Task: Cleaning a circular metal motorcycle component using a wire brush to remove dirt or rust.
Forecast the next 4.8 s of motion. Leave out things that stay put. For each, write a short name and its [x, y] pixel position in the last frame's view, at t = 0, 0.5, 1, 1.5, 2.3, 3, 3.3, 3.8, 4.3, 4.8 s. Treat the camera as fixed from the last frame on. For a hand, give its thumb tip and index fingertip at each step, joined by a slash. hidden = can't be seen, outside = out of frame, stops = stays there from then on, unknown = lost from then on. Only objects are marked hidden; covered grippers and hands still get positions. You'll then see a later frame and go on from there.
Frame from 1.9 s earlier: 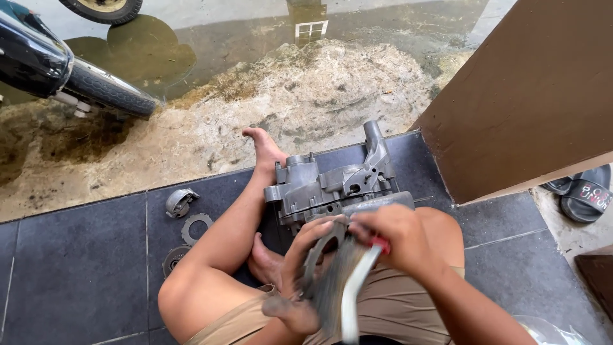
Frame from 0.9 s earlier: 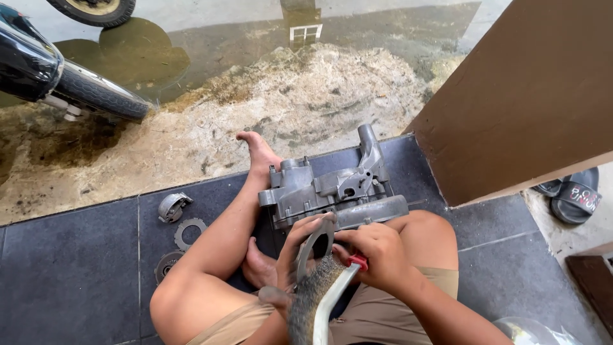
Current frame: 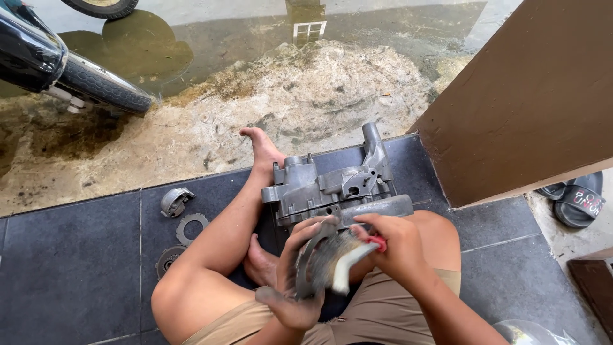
toothed metal clutch plate ring: [314, 257] [323, 244] [324, 240] [323, 243] [322, 237] [329, 227] [329, 232] [315, 213] [319, 217] [321, 221]
wire brush with red handle: [349, 258] [340, 269] [337, 279] [336, 289] [341, 277] [339, 272] [359, 232] [341, 222] [331, 210] [318, 223]
right hand: [354, 233]/[356, 223] [355, 235]/[360, 222] [353, 250]/[352, 236] [346, 251]/[348, 242] [358, 240]/[353, 226] [364, 250]/[354, 228] [363, 234]/[355, 221] [357, 246]/[359, 209] [349, 254]/[345, 215] [350, 254]/[340, 218]

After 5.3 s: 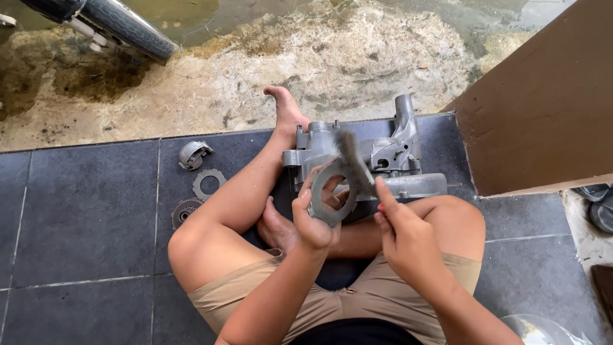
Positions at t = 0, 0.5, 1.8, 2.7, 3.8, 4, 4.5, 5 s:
toothed metal clutch plate ring: [334, 193] [327, 204] [332, 204] [322, 203] [307, 210] [309, 212] [322, 226] [335, 237]
wire brush with red handle: [362, 174] [347, 190] [343, 202] [343, 201] [353, 218] [357, 213] [353, 239] [344, 274]
left hand: [294, 156]/[323, 154] [301, 205]/[319, 171] [303, 193]/[346, 176] [288, 190]/[334, 169] [268, 209]/[302, 162] [270, 210]/[307, 164] [256, 228]/[326, 185] [289, 242]/[344, 202]
right hand: [377, 226]/[372, 189] [367, 238]/[360, 201] [367, 240]/[357, 209] [365, 248]/[356, 215] [369, 260]/[365, 232] [377, 255]/[373, 224] [369, 260]/[370, 226] [360, 273]/[359, 251]

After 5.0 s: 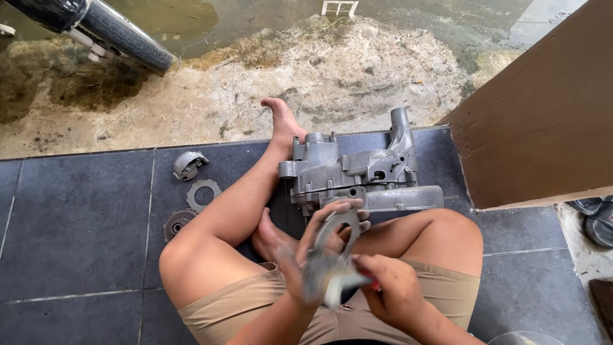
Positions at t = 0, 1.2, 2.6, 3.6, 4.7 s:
toothed metal clutch plate ring: [334, 242] [324, 234] [356, 223] [350, 218] [342, 208]
wire brush with red handle: [342, 281] [333, 276] [363, 249] [345, 227] [339, 218]
left hand: [288, 247]/[343, 207] [278, 248]/[329, 200] [315, 231]/[368, 187] [294, 199]/[365, 181] [294, 191]/[351, 168]
right hand: [358, 280]/[357, 258] [350, 286]/[349, 269] [371, 271]/[372, 256] [370, 270]/[360, 239] [377, 252]/[367, 218]

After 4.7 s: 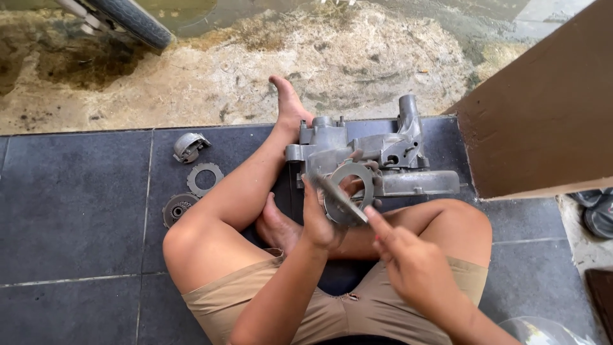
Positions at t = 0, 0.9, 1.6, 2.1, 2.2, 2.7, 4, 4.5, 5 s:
wire brush with red handle: [346, 202] [360, 186] [361, 181] [351, 200] [369, 176] [356, 185] [362, 188] [356, 197] [365, 190]

